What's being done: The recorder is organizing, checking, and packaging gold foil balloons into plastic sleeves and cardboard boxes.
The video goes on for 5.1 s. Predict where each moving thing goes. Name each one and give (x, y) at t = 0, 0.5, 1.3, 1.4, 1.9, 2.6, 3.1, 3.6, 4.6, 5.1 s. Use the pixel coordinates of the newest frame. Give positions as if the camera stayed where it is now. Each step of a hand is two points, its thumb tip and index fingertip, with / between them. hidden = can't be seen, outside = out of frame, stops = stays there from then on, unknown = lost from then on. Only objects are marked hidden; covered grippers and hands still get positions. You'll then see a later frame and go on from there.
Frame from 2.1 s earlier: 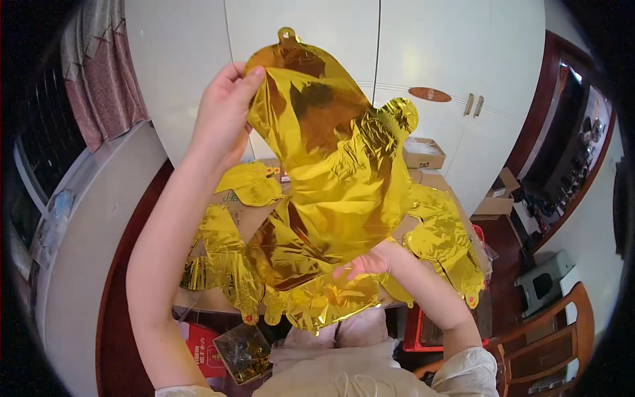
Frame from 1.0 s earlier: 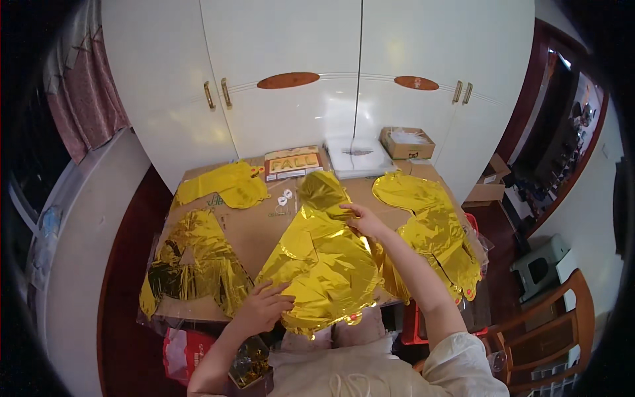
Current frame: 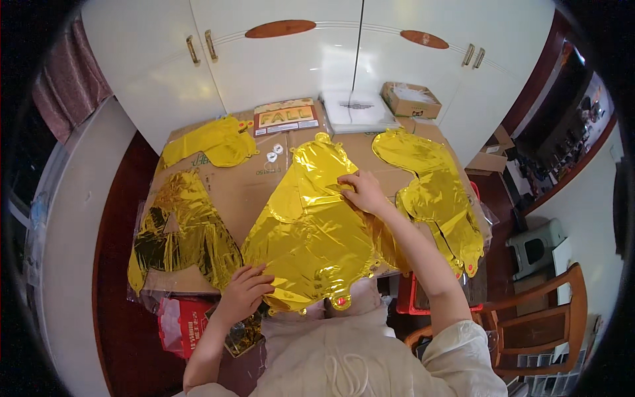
left hand: (261, 293)/(271, 288) (254, 293)/(264, 288) (250, 279)/(257, 270) (253, 258)/(254, 248) (286, 202)/(274, 205) (304, 213)/(305, 207) (303, 213)/(301, 200) (302, 222)/(298, 187) (296, 323)/(295, 314) (295, 302)/(295, 296)
right hand: (343, 191)/(341, 180) (342, 195)/(341, 184) (336, 197)/(334, 186) (330, 199)/(327, 188) (323, 206)/(319, 197) (325, 205)/(318, 188) (320, 215)/(321, 205) (322, 215)/(320, 204) (326, 209)/(326, 197) (330, 264)/(321, 254)

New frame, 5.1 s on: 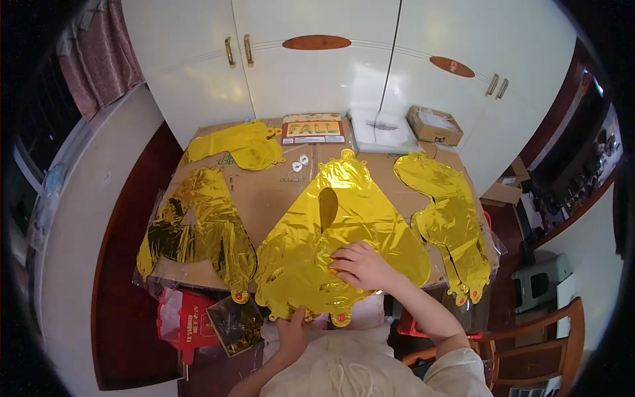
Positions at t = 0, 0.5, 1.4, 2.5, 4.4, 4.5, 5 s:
left hand: (302, 308)/(302, 303) (346, 303)/(342, 297) (334, 296)/(325, 271) (338, 296)/(331, 267) (334, 308)/(329, 277) (335, 308)/(330, 278) (333, 325)/(310, 267)
right hand: (341, 276)/(334, 266) (346, 271)/(338, 260) (348, 259)/(346, 244) (328, 251)/(327, 242) (361, 267)/(367, 258) (356, 270)/(363, 260) (327, 261)/(325, 250)

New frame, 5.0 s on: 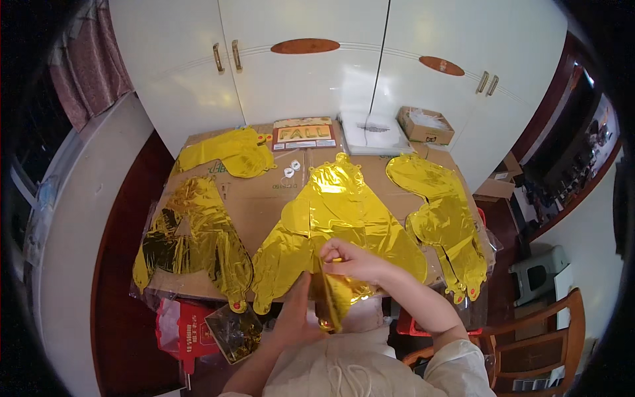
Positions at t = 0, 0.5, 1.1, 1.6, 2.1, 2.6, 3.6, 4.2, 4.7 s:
left hand: (332, 330)/(306, 273) (285, 301)/(278, 291) (282, 305)/(276, 297) (299, 305)/(291, 303) (338, 310)/(329, 303) (351, 308)/(342, 294) (321, 297)/(318, 268) (331, 298)/(318, 263) (314, 286)/(314, 265)
right hand: (323, 267)/(321, 256) (328, 273)/(321, 265) (330, 277)/(320, 271) (330, 277)/(318, 268) (336, 277)/(321, 262) (334, 266)/(327, 257) (333, 270)/(323, 263) (330, 277)/(322, 260) (330, 281)/(321, 265)

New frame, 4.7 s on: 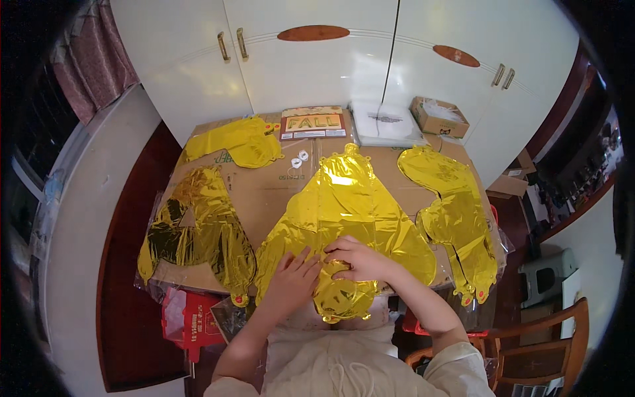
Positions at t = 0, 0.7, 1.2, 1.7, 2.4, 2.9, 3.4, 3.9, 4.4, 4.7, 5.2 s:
gold foil letter F balloon: (346, 227) (345, 220) (345, 218) (341, 211) stops
gold foil letter A balloon: (387, 226) (387, 221) (393, 211) (388, 201) (380, 210) stops
left hand: (319, 281)/(319, 260) (322, 281)/(318, 249) (322, 273)/(318, 243) (323, 263)/(317, 233) (323, 275)/(319, 238) (322, 290)/(318, 240) (322, 312)/(321, 280) (320, 312)/(318, 283) (318, 293)/(319, 284) (325, 302)/(325, 291) (340, 311)/(327, 292)
right hand: (336, 277)/(327, 260) (336, 270)/(328, 254) (354, 218)/(360, 192) (343, 221)/(341, 196) (337, 258)/(328, 238) (338, 256)/(328, 237) (339, 254)/(326, 243) stops

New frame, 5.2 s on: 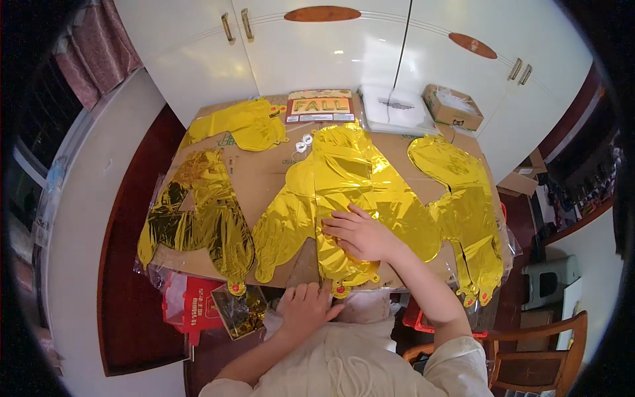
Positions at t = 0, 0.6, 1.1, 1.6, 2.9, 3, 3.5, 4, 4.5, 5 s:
gold foil letter A balloon: (387, 200) (387, 200) (387, 200) (387, 200) (387, 200) (387, 200) (387, 200) (387, 200) (395, 182) (393, 193)
left hand: (339, 304)/(327, 284) (340, 309)/(327, 289) (341, 306)/(326, 285) (343, 305)/(321, 285) (320, 290)/(321, 265) (318, 267)/(318, 244) (321, 262)/(318, 231) (322, 279)/(320, 222) (316, 246)/(305, 207) (323, 234)/(321, 200)
right hand: (343, 244)/(327, 230) (344, 244)/(327, 229) (344, 245)/(327, 230) (344, 245)/(329, 231) (349, 243)/(328, 234) (349, 244)/(329, 234) (339, 261)/(329, 234) (339, 262)/(329, 233) (365, 212)/(364, 190) (377, 226)/(382, 203)

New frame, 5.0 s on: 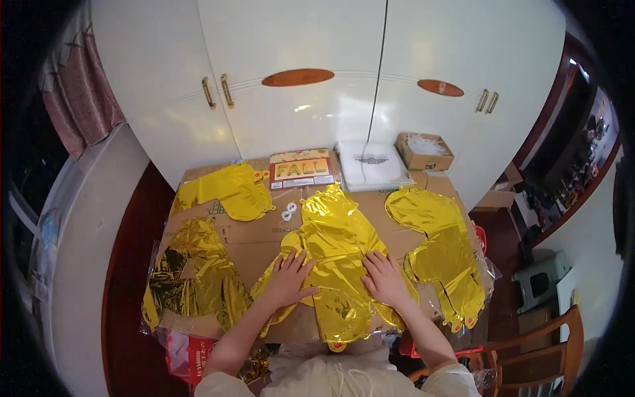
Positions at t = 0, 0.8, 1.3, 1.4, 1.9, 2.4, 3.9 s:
gold foil letter A balloon: (375, 248) (372, 274) (371, 275) (371, 274) (370, 277) (373, 282) (374, 286)
left hand: (317, 291)/(311, 260) (323, 265)/(313, 236) (324, 266)/(319, 236) (323, 265)/(318, 235) (288, 262)/(275, 241) (292, 255)/(278, 245) (315, 265)/(314, 241)
right hand: (364, 278)/(366, 257) (352, 232)/(353, 216) (352, 233)/(352, 218) (351, 236)/(350, 222) (341, 247)/(342, 228) (334, 253)/(336, 231) (345, 243)/(346, 230)

